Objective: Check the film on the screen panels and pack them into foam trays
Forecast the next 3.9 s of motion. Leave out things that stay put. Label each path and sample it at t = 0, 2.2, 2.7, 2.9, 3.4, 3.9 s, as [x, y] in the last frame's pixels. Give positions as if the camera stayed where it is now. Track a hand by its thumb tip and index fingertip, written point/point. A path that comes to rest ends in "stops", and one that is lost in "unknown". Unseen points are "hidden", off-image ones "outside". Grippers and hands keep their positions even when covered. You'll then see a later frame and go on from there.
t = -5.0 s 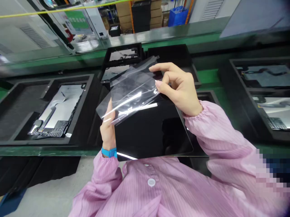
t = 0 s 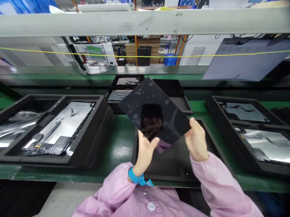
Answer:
screen panel with clear film: [155, 115] [160, 144] [152, 142] [146, 143] [136, 138] [139, 123]
black foam tray: [172, 93] [172, 93] [172, 93] [168, 95] [163, 76] [138, 87]
left hand: [157, 137]/[144, 122] [148, 152]/[142, 122] [137, 135]/[129, 122] [130, 136]/[123, 123] [120, 133]/[113, 122] [125, 125]/[115, 113]

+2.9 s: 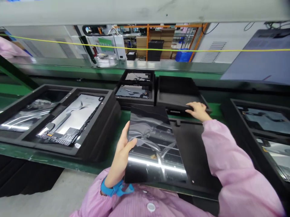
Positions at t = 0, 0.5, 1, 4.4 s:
screen panel with clear film: [154, 145] [145, 138] [148, 123] [174, 102]
black foam tray: [180, 93] [178, 72] [146, 83] [146, 83]
black foam tray: [267, 139] [267, 139] [267, 139] [287, 147]
left hand: [137, 135]/[130, 120] [127, 131]/[120, 118] [133, 123]/[122, 109] [188, 140]/[188, 136]
right hand: [186, 107]/[186, 105] [187, 92]/[189, 86] [174, 105]/[159, 115] outside

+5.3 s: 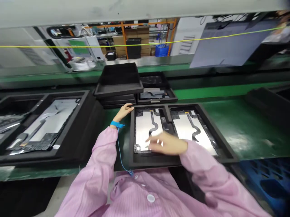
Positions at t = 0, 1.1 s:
screen panel with clear film: [149, 130] [134, 129]
black foam tray: [174, 133] [161, 120]
right hand: [149, 143]/[145, 141] [157, 153]/[149, 155]

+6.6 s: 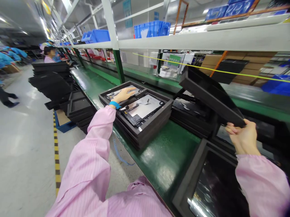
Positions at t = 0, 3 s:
black foam tray: [213, 96] [132, 101]
left hand: [136, 92]/[137, 89] [145, 129]/[140, 124]
right hand: [241, 116]/[238, 126] [284, 192]/[273, 173]

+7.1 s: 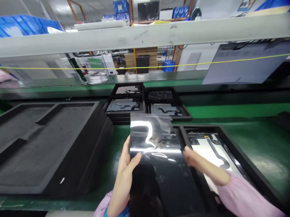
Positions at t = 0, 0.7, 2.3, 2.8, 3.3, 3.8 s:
screen panel with clear film: [161, 172] [192, 98] [161, 93] stops
screen panel with clear film: [217, 160] [217, 160] hidden [227, 173] [268, 167] [181, 181]
left hand: [141, 149]/[132, 134] [138, 131]/[137, 126] [140, 137]/[144, 134] [144, 144]/[143, 137] [165, 172]/[177, 182] [157, 166]/[143, 140]

